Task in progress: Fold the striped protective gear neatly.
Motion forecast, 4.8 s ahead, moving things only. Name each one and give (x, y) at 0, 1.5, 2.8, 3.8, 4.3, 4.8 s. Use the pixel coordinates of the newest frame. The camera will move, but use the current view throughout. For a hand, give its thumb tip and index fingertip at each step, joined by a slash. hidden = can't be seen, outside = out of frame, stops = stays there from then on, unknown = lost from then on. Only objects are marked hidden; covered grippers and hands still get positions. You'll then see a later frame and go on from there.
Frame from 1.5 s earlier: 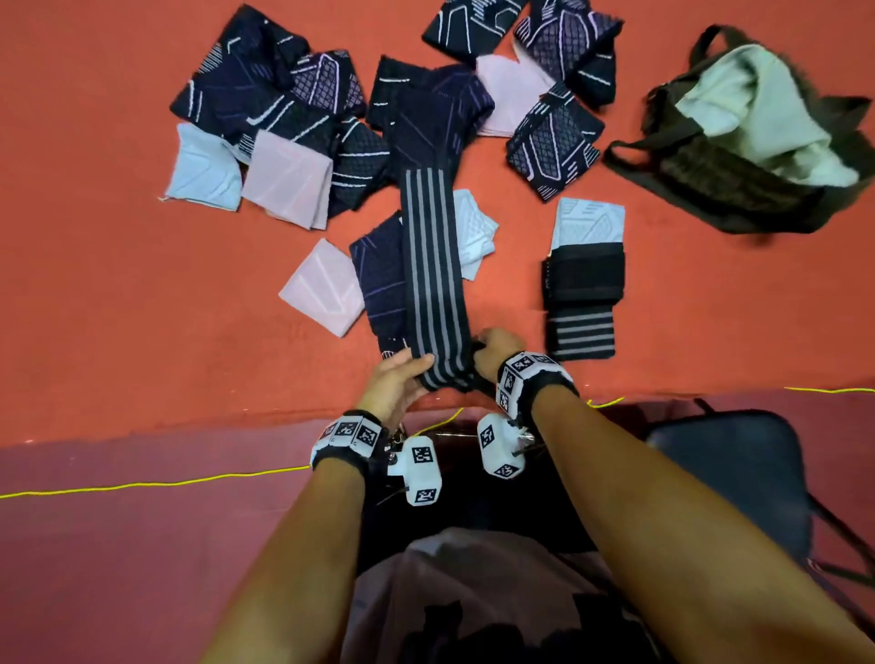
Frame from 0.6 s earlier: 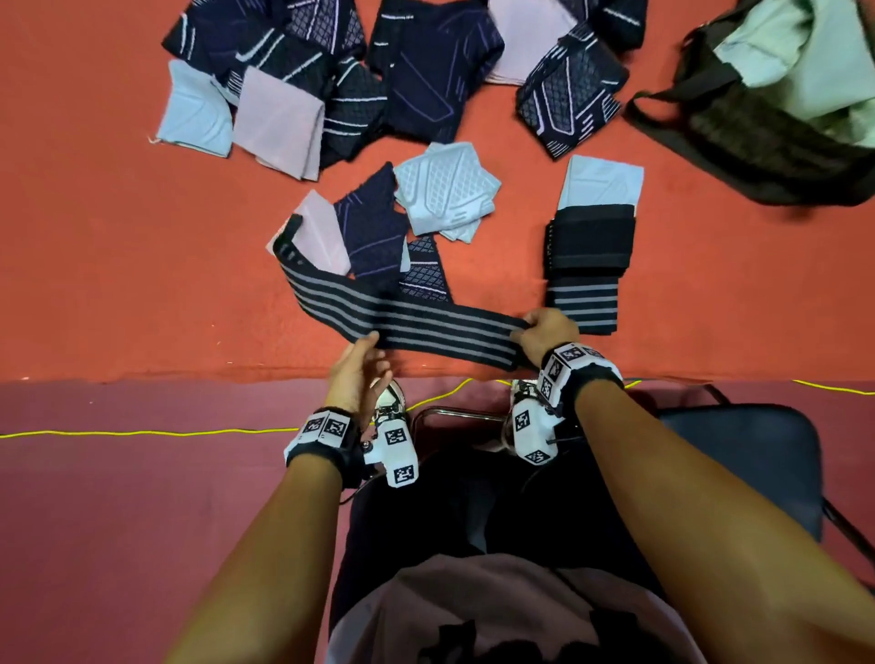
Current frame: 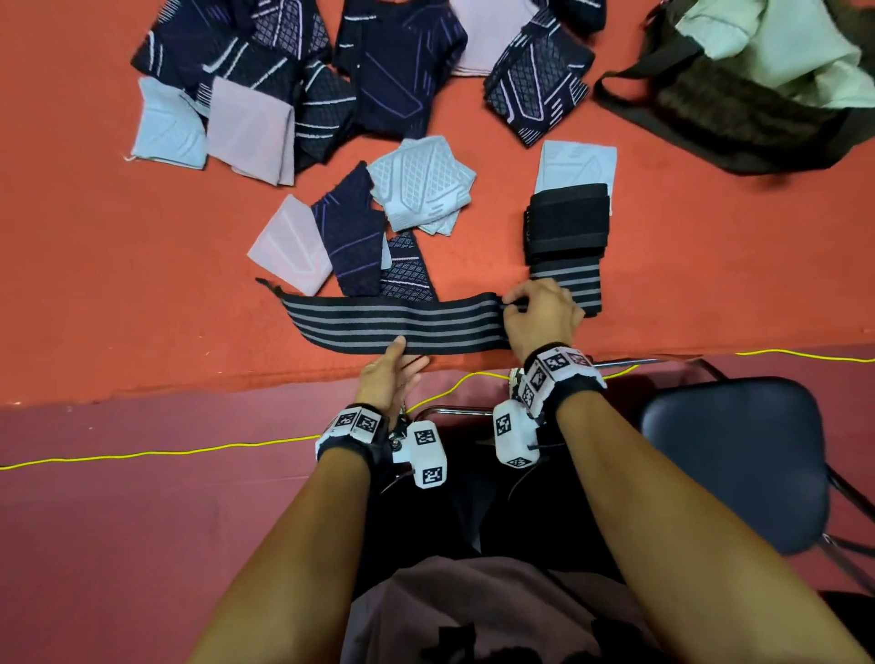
black wrap with grey stripes: (396, 324) (418, 329) (454, 332) (415, 340) (399, 344) (398, 341)
left hand: (403, 337)/(413, 340) (361, 348)/(350, 350) (414, 348)/(419, 352) (418, 346)/(417, 329) (368, 349)/(369, 351) (343, 339)/(341, 351)
right hand: (515, 308)/(505, 299) (528, 330)/(535, 327) (566, 322)/(574, 320) (420, 360)/(433, 354) (430, 344)/(425, 324) (450, 339)/(466, 314)

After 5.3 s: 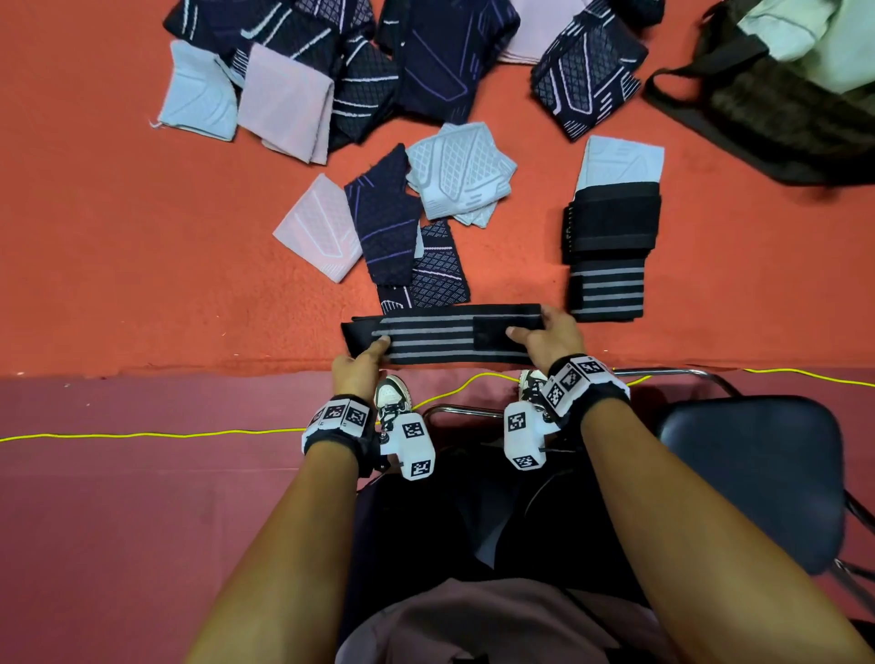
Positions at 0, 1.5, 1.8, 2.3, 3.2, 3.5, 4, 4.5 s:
black wrap with grey stripes: (446, 335) (468, 342) (469, 341) (461, 333) (471, 324) (472, 324) (479, 321) (497, 320)
left hand: (387, 341)/(377, 346) (370, 370)/(376, 344) (398, 349)/(395, 339) (389, 359)/(391, 353) (402, 365)/(398, 363) (403, 364)/(399, 365) (393, 341)/(405, 348) (438, 341)/(434, 348)
right hand: (509, 328)/(520, 317) (538, 335)/(544, 331) (539, 341)/(557, 322) (514, 340)/(508, 328) (433, 380)/(408, 343) (439, 381)/(414, 342) (442, 373)/(422, 345) (454, 336)/(458, 343)

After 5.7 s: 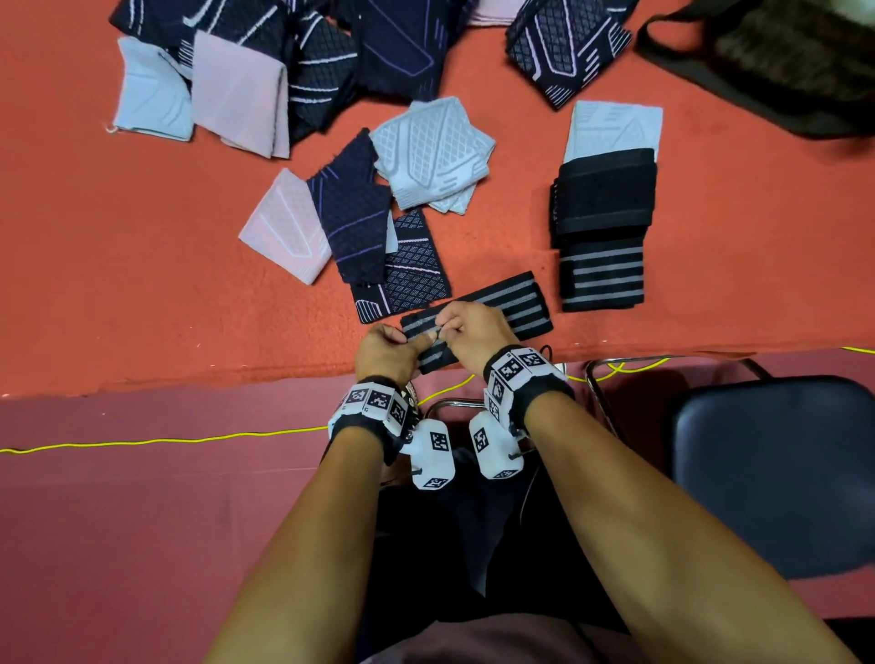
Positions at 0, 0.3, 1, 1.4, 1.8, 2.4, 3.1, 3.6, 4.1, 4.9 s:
black wrap with grey stripes: (492, 304) (485, 300) (444, 321) (489, 319) (503, 317) (499, 322) (499, 319) (539, 297) (603, 288) (599, 263)
left hand: (431, 333)/(401, 338) (432, 334)/(405, 340) (424, 335)/(429, 326) (496, 306)/(479, 318) (493, 316)/(488, 323) (478, 317)/(460, 319) (483, 316)/(478, 323) (518, 298)/(509, 300) (578, 290)/(570, 281) (572, 266)/(551, 228)
right hand: (448, 331)/(435, 327) (458, 320)/(450, 326) (464, 336)/(439, 320) (502, 305)/(483, 309) (499, 302)/(505, 321) (515, 304)/(539, 323) (508, 301)/(530, 329) (554, 281)/(568, 305) (620, 274)/(628, 288) (625, 254)/(621, 253)

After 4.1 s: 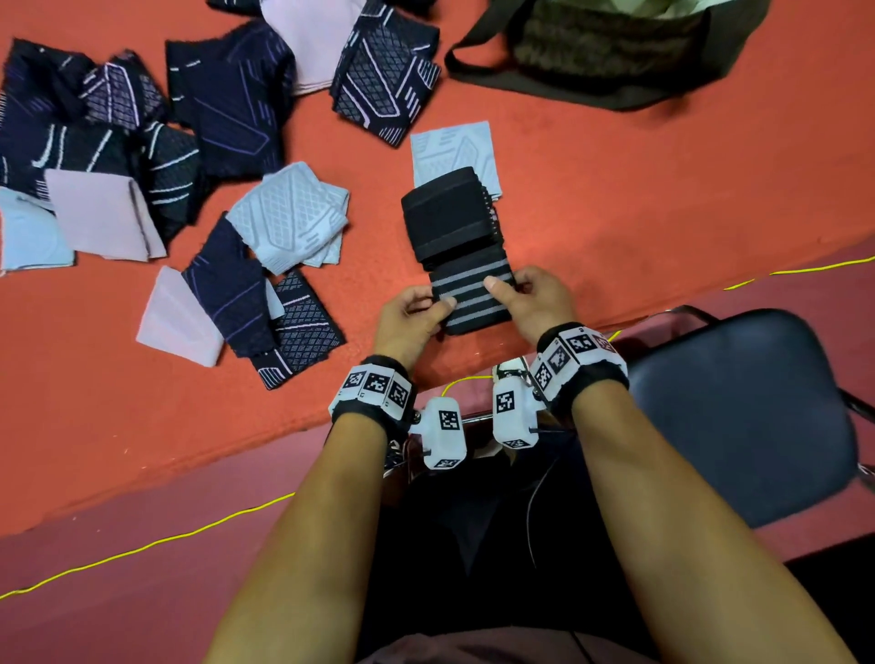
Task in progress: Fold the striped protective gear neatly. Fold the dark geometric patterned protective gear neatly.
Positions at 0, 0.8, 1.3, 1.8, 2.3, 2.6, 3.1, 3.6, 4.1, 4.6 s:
black wrap with grey stripes: (473, 296) (471, 271) (469, 237) (465, 199) (462, 187) stops
stack of folded black, striped and light blue gear: (450, 215) (453, 198) (451, 159) (445, 122) (441, 106) stops
black sleeve with pink geometric pattern: (302, 331) (302, 331) (302, 331) (302, 331) (302, 331) (302, 331) (302, 331) (322, 317) (396, 288) (408, 289)
navy sleeve with purple lines: (230, 288) (230, 288) (230, 288) (230, 288) (230, 288) (230, 288) (230, 288) (242, 272) (253, 285) (253, 285)
left hand: (454, 303)/(444, 296) (450, 280)/(426, 249) (449, 241)/(421, 216) (443, 206)/(413, 184) (441, 190)/(412, 171) (374, 243)/(376, 232) (244, 304)/(231, 300) (266, 313)/(229, 317) (326, 301)/(320, 288) (357, 292)/(361, 287)
right hand: (485, 279)/(500, 288) (490, 257)/(490, 256) (487, 218)/(488, 218) (482, 178)/(483, 182) (476, 170)/(483, 171) (449, 241)/(474, 243) (301, 317)/(312, 302) (345, 302)/(345, 312) (459, 260)/(452, 267) (435, 276)/(432, 270)

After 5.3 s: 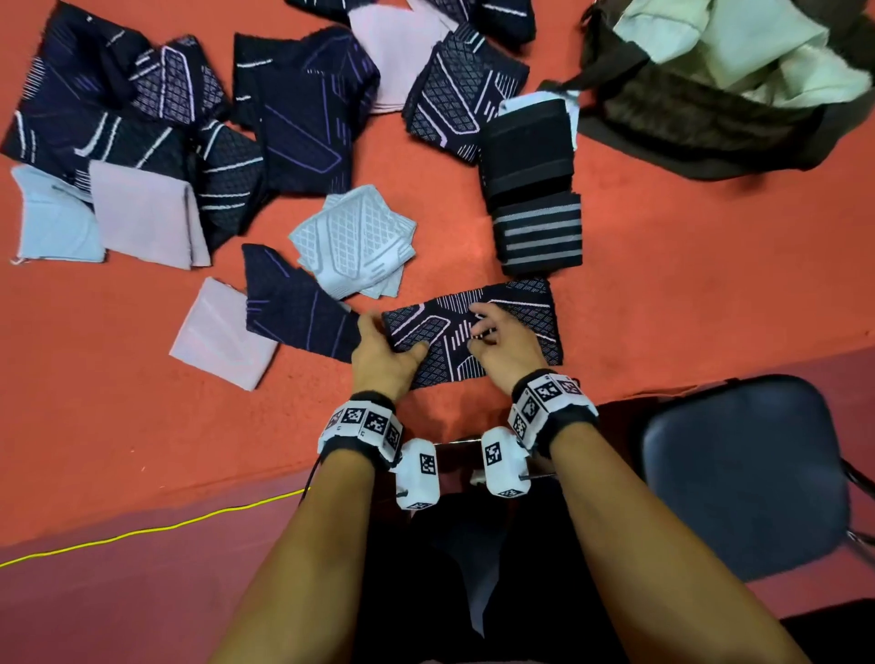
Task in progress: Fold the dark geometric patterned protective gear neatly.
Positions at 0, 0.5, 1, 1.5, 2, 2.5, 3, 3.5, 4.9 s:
black sleeve with pink geometric pattern: (465, 333) (441, 333) (482, 329) (482, 328) (484, 329) (486, 328) (480, 330) (478, 332) (465, 331)
left hand: (422, 341)/(389, 320) (395, 338)/(373, 356) (476, 314)/(482, 323) (452, 314)/(450, 314) (459, 318)/(442, 313) (463, 319)/(445, 316) (452, 315)/(447, 326) (453, 325)/(443, 329) (272, 328)/(275, 361)
right hand: (474, 343)/(470, 305) (441, 355)/(430, 321) (492, 296)/(479, 316) (502, 320)/(502, 326) (520, 306)/(523, 318) (521, 306)/(525, 315) (507, 310)/(518, 303) (506, 321)/(514, 314) (365, 351)/(339, 359)

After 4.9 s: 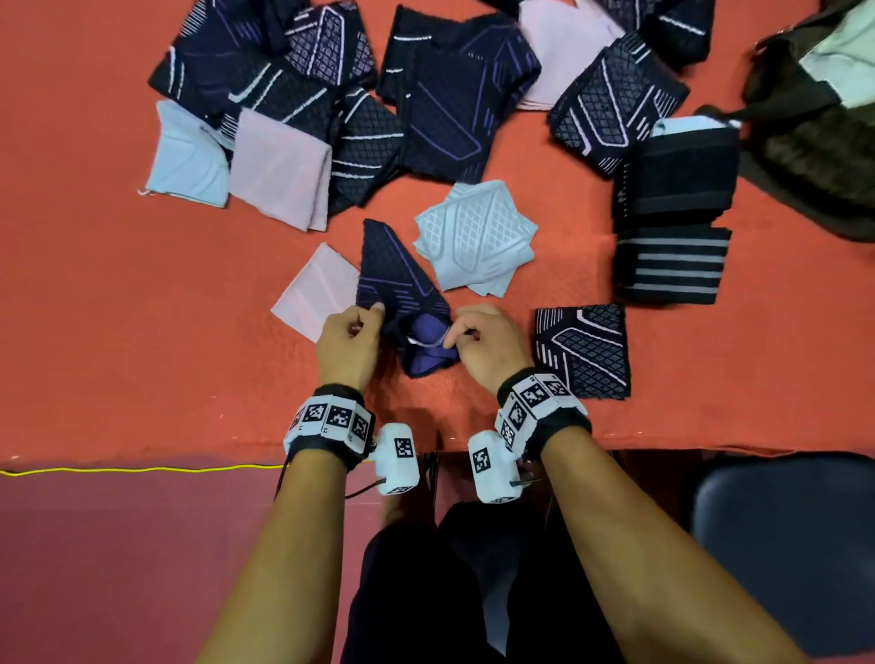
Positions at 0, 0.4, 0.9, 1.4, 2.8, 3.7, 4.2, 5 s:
navy sleeve with purple lines: (406, 301) (407, 315) (401, 319) (435, 333) (418, 324) (476, 340) (482, 339) (431, 335)
left hand: (380, 306)/(376, 339) (388, 350)/(391, 337) (372, 324)/(368, 313) (433, 360)/(434, 377) (408, 346)/(403, 351) (407, 338)/(388, 334) (469, 345)/(483, 315) (416, 326)/(429, 331)
right hand: (466, 347)/(443, 350) (445, 331)/(450, 305) (447, 335)/(446, 316) (483, 311)/(472, 288) (485, 349)/(495, 341) (546, 327)/(565, 322) (535, 334)/(553, 348) (450, 348)/(427, 339)

